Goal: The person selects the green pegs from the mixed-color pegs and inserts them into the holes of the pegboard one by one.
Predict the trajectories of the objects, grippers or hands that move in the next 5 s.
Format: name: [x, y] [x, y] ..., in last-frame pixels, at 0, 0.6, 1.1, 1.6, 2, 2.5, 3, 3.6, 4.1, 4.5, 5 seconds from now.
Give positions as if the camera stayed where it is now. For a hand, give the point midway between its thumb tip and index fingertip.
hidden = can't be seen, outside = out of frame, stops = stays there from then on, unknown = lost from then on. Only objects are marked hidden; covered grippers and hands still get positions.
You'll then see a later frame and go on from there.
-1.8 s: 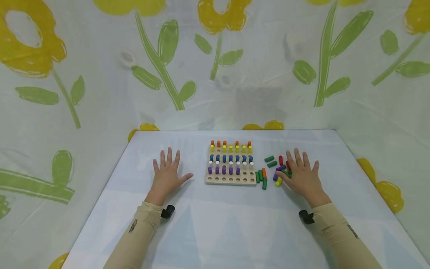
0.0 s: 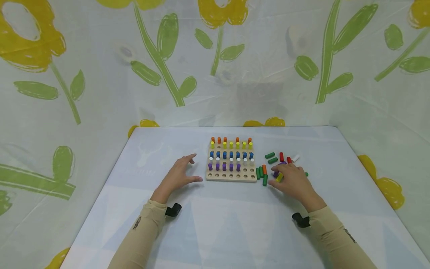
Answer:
left hand: [198, 167] [203, 171] [205, 171] stops
right hand: [270, 177] [266, 181] [264, 182] [265, 182] [265, 182] [264, 183] [265, 181] [265, 180] [264, 180] [262, 180] [257, 177]

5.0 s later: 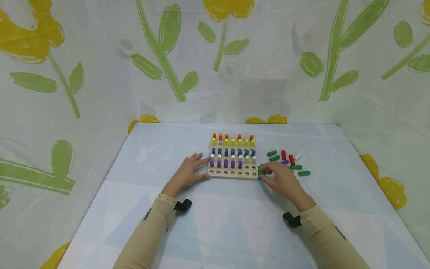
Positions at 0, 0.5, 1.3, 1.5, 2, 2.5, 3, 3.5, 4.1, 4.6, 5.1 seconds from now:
green wooden peg: [262, 175] [254, 174] [243, 172] [241, 172] [234, 171] [227, 171] [221, 170] [215, 169] [212, 170] stops
right hand: [259, 176] [251, 174] [240, 174] [237, 173] [231, 172] [224, 171] [218, 171] [212, 170] [209, 170] [209, 170] [213, 170]

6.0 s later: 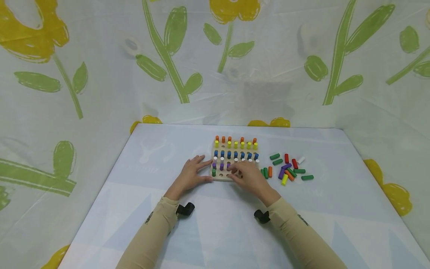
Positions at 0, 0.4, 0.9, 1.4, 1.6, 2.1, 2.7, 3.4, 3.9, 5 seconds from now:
right hand: [227, 175] [231, 175] [234, 176] [239, 175] [241, 176] [246, 175] [254, 175] [261, 175] stops

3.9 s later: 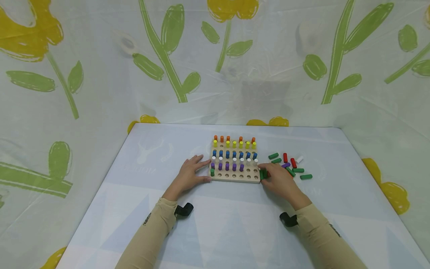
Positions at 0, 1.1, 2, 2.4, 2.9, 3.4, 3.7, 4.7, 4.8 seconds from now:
green wooden peg: [261, 174] [262, 175] [263, 175] [264, 175] [264, 175] [264, 173] [260, 173] [248, 175] [247, 175]
right hand: [260, 175] [261, 174] [262, 175] [262, 176] [262, 175] [261, 173] [258, 173] [245, 175] [244, 175]

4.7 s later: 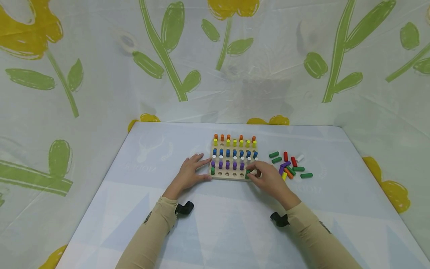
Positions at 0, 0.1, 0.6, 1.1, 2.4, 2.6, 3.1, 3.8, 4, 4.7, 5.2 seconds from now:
green wooden peg: [248, 173] [247, 173] [241, 173] [235, 173] [222, 172] stops
right hand: [246, 174] [244, 174] [238, 173] [232, 173] [219, 172] [218, 171] [219, 172] [228, 174] [231, 173] [241, 173] [247, 172]

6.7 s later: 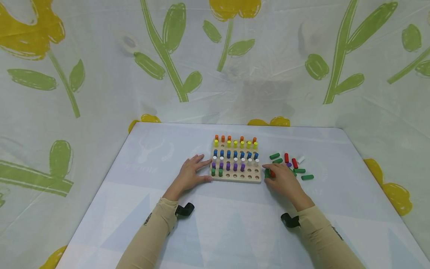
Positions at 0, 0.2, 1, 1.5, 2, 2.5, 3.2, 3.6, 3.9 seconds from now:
green wooden peg: [267, 173] [267, 173] [267, 174] [267, 173] [266, 172] [259, 173] [247, 174] [240, 174] [235, 173]
right hand: [264, 174] [262, 174] [266, 173] [267, 173] [265, 172] [259, 172] [246, 173] [240, 174] [233, 173]

